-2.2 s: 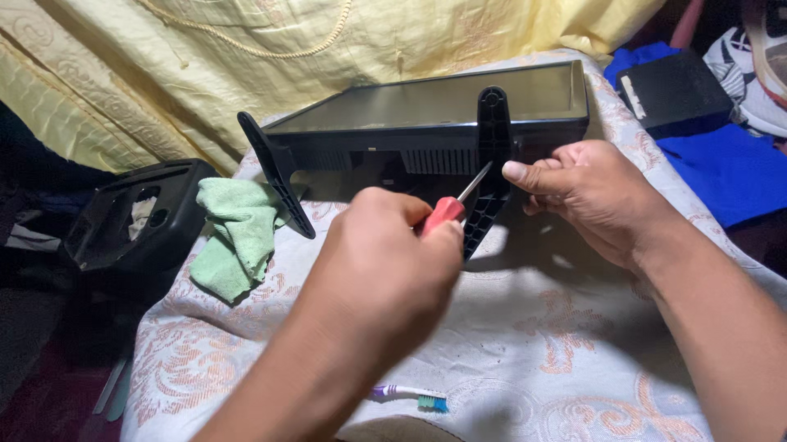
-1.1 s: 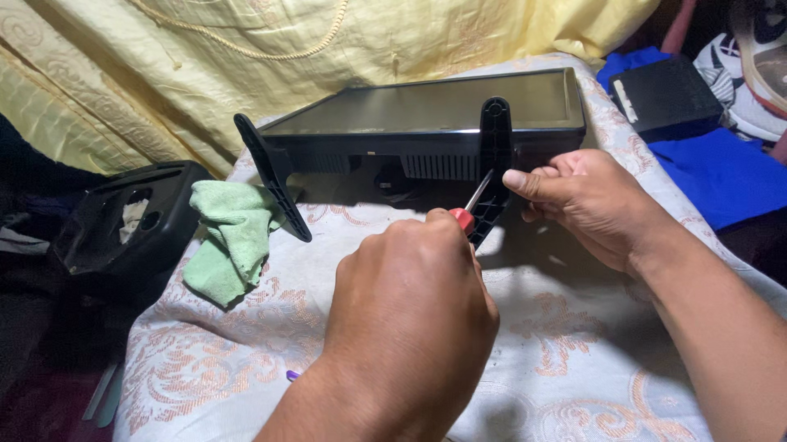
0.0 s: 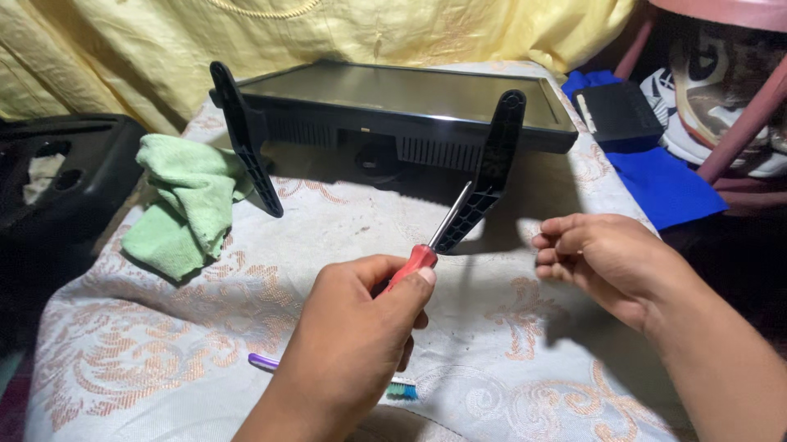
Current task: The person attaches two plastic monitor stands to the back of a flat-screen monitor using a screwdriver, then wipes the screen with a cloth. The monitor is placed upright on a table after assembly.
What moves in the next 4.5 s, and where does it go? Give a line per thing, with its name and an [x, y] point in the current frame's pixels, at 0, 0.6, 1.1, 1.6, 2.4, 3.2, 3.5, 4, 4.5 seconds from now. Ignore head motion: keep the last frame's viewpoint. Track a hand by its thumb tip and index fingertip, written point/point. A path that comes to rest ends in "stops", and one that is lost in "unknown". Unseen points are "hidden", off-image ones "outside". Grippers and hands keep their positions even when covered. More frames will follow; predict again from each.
red-handled screwdriver: [421, 259] [407, 273] [403, 278] [419, 280] [435, 266] [462, 253] stops
left hand: [428, 272]/[440, 294] [414, 287]/[431, 306] [402, 292]/[419, 304] [415, 301]/[434, 308] [435, 288]/[439, 298] [463, 265]/[466, 297] [469, 261]/[470, 289] [467, 260]/[469, 281] [468, 282]/[449, 281]
right hand: [557, 243]/[539, 232] [530, 234]/[528, 256] [499, 185]/[486, 192] [503, 183]/[488, 187] [500, 183]/[489, 188] [505, 204]/[485, 215] [504, 204]/[486, 216] [496, 203]/[480, 218] [466, 216]/[466, 257]

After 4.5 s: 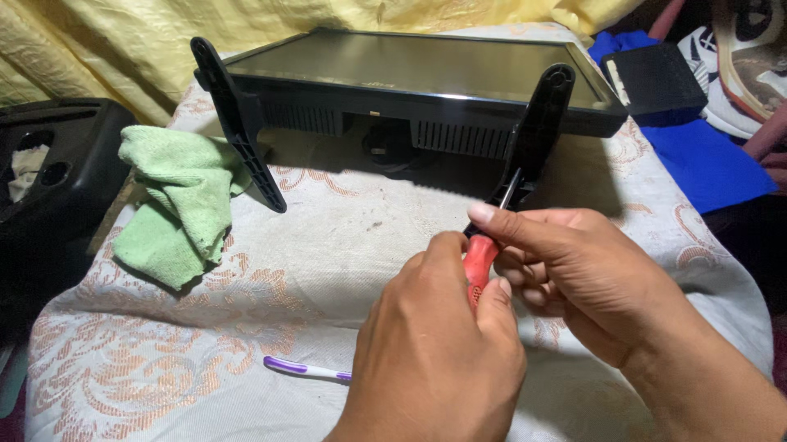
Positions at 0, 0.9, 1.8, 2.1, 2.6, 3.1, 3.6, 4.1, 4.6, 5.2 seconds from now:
red-handled screwdriver: [482, 250] [486, 268] [496, 269] [492, 241] [498, 270] [498, 253] [505, 252] [506, 275] [501, 228] [509, 224]
left hand: [492, 292]/[467, 286] [498, 308]/[508, 304] [517, 334]/[491, 288] [469, 286]/[511, 303] [524, 348]/[486, 288] [504, 321]/[499, 291] [515, 310]/[525, 323] [520, 359]/[490, 271] [489, 269]/[510, 279] [535, 334]/[502, 234]
right hand: [485, 210]/[484, 256] [493, 214]/[474, 243] [499, 222]/[477, 251] [515, 209]/[474, 229] [507, 229]/[502, 265] [516, 217]/[490, 235] [521, 221]/[502, 239] [510, 233]/[514, 261] [529, 213]/[491, 222] [534, 208]/[496, 224]

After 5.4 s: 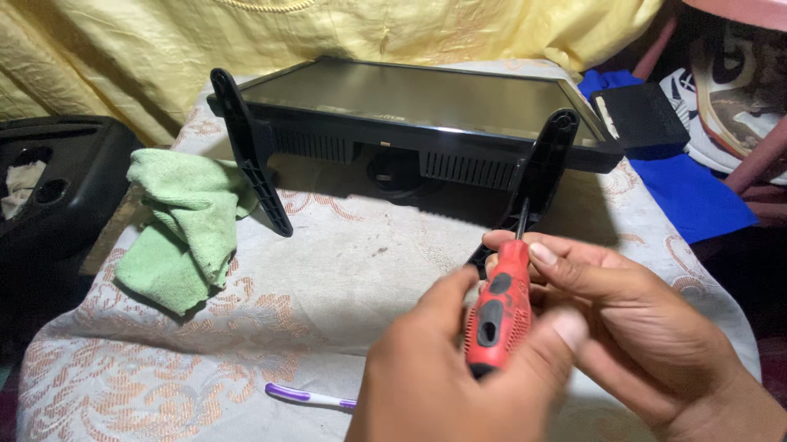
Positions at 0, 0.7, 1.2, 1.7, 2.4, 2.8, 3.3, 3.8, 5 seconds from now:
red-handled screwdriver: [512, 260] [514, 284] [512, 271] [502, 277] [514, 281] [538, 280] [534, 281] [526, 269] [562, 285]
left hand: [558, 331]/[509, 284] [551, 341]/[471, 265] [509, 286]/[529, 318] [511, 346]/[471, 331] [562, 340]/[515, 295] [509, 294]/[576, 321] [586, 318]/[534, 335] [538, 285]/[558, 321] [547, 282]/[616, 326]
right hand: [543, 251]/[497, 249] [522, 256]/[497, 275] [607, 184]/[576, 218] [572, 183]/[562, 222] [517, 240]/[521, 267] [526, 231]/[520, 253] [522, 235]/[519, 252] [526, 227]/[510, 248] [532, 219]/[517, 229]

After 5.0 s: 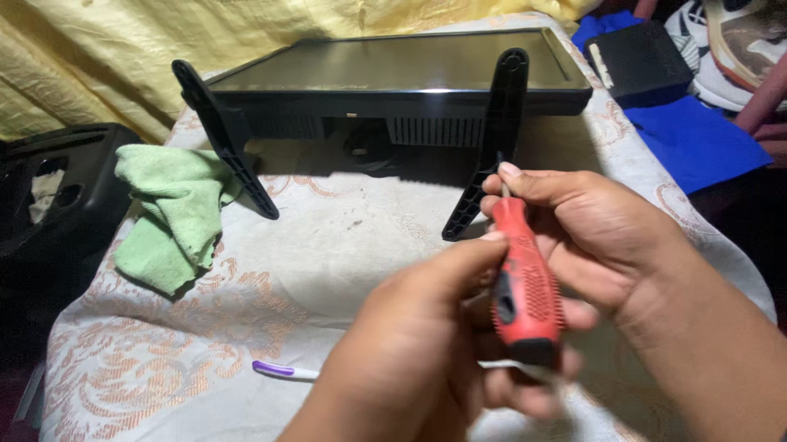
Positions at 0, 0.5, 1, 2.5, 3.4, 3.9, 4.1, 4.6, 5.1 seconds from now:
red-handled screwdriver: [510, 221] [498, 230] [496, 215] [490, 228] [490, 240] [484, 211] [487, 218] [486, 214] [488, 239]
left hand: [494, 219]/[566, 257] [529, 283]/[474, 305] [485, 216]/[543, 266] [518, 299]/[476, 245] [529, 292]/[488, 292] [448, 227]/[509, 269] [516, 266]/[517, 300] [491, 237]/[524, 278] [526, 286]/[504, 255]
right hand: [512, 171]/[498, 184] [488, 182]/[486, 223] [512, 177]/[486, 210] [490, 170]/[485, 221] [481, 184]/[476, 216] [515, 175]/[472, 185] [503, 173]/[472, 201] [507, 171]/[469, 198] [491, 184]/[474, 221]

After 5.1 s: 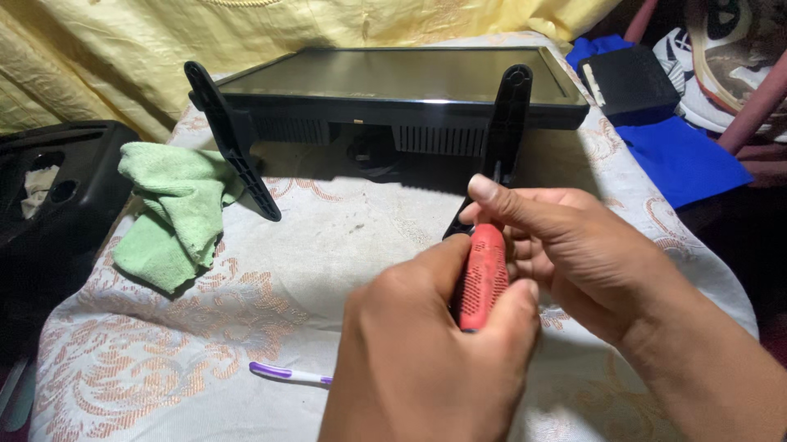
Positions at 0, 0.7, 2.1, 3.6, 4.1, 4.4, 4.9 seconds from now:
red-handled screwdriver: [487, 241] [492, 241] [478, 211] [489, 241] [486, 266] [379, 303] [317, 251]
left hand: [524, 286]/[502, 257] [521, 291]/[500, 259] [468, 216]/[512, 266] [504, 294]/[502, 290] [471, 317]/[474, 299] [360, 332]/[360, 322] [309, 269]/[301, 253]
right hand: [488, 189]/[470, 225] [482, 185]/[454, 227] [506, 182]/[464, 198] [498, 206]/[477, 228] [553, 169]/[515, 211] [559, 171]/[538, 202] [576, 176]/[555, 193]

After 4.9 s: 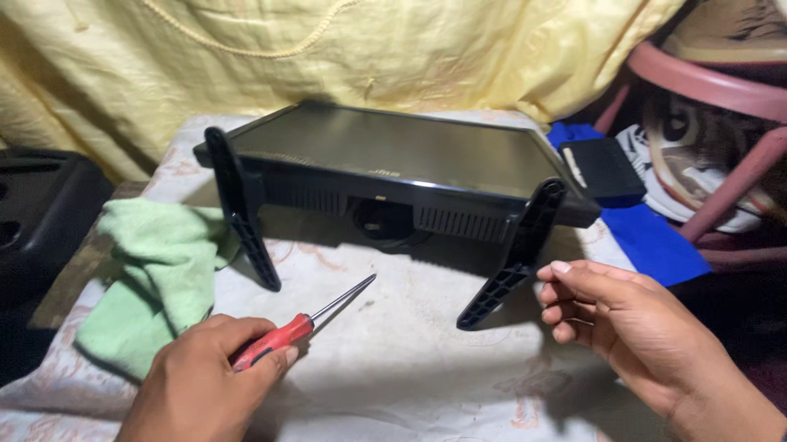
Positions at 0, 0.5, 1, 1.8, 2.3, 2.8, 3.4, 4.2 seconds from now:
red-handled screwdriver: [298, 328] [311, 338] [320, 372] hidden hidden hidden hidden hidden
black flat-screen monitor: [398, 155] [398, 155] [398, 155] [398, 155] [397, 154] [402, 153] [394, 109] [387, 98]
left hand: [289, 351]/[277, 329] [293, 367]/[291, 332] [299, 404]/[298, 369] [309, 387]/[325, 380] [195, 88]/[203, 101] [264, 127]/[261, 150] [247, 91]/[218, 118] [211, 59]/[191, 90]
right hand: [565, 270]/[543, 281] [568, 261]/[547, 274] [569, 253]/[549, 262] [590, 173]/[570, 196] [551, 146]/[537, 166] [528, 143]/[524, 168] [540, 99]/[534, 128] [542, 59]/[532, 57]

